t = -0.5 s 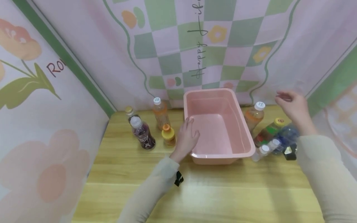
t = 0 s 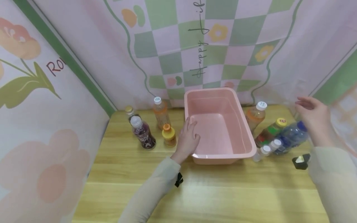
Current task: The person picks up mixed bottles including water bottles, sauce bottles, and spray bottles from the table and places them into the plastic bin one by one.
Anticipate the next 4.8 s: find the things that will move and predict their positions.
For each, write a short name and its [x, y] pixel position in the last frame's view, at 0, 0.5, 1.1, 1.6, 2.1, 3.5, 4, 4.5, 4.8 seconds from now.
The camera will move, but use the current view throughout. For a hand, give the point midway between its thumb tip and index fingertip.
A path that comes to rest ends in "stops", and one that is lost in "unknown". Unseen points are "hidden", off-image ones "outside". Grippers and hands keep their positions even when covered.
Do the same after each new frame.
blue drink bottle with blue cap: [291, 137] [291, 137] [290, 136] [291, 136] [291, 135] hidden hidden [281, 95] [254, 97]

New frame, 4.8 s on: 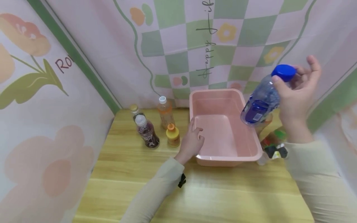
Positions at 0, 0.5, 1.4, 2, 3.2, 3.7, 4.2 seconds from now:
blue drink bottle with blue cap: [264, 99] [231, 104] [208, 108] [204, 114] [202, 110] stops
right hand: [298, 66] [252, 76] [221, 93] [219, 100] [232, 96] [240, 97] [270, 96]

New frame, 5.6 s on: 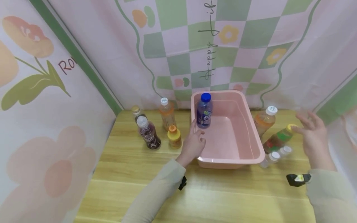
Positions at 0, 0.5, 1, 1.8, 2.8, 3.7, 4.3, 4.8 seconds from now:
sauce bottle with yellow cap and green label: [279, 138] [279, 138] [276, 137] [275, 138] [275, 138] [287, 128] [286, 120] [275, 115]
right hand: [306, 118] [303, 123] [301, 123] [299, 122] [301, 122] [325, 108] [331, 95] [315, 90]

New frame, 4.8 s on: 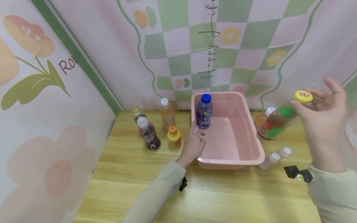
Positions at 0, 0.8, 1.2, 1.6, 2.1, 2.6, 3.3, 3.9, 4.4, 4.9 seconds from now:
sauce bottle with yellow cap and green label: [281, 118] [246, 112] [235, 112] [229, 111] [223, 114] [219, 116] stops
right hand: [315, 92] [266, 85] [254, 85] [246, 88] [237, 94] [235, 98] [234, 101] [232, 103] [233, 103] [236, 98]

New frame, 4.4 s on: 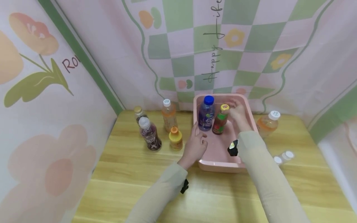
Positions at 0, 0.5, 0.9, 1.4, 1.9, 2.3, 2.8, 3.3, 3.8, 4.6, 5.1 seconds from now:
orange drink bottle with white cap: [267, 126] [267, 126] [267, 126] [267, 126] [267, 126] [267, 126] [267, 126] [266, 126] [266, 127] [268, 125] [273, 119]
right hand: [235, 105] [239, 101] [246, 96] [265, 94] [287, 98] [292, 104] [285, 109] [282, 112] [282, 112] [286, 109] [298, 98]

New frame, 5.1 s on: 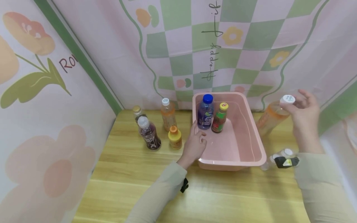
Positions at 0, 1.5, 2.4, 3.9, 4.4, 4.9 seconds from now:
orange drink bottle with white cap: [273, 116] [255, 105] [241, 112] [235, 122] stops
right hand: [297, 96] [285, 78] [262, 90] [252, 102] [249, 104] [247, 105]

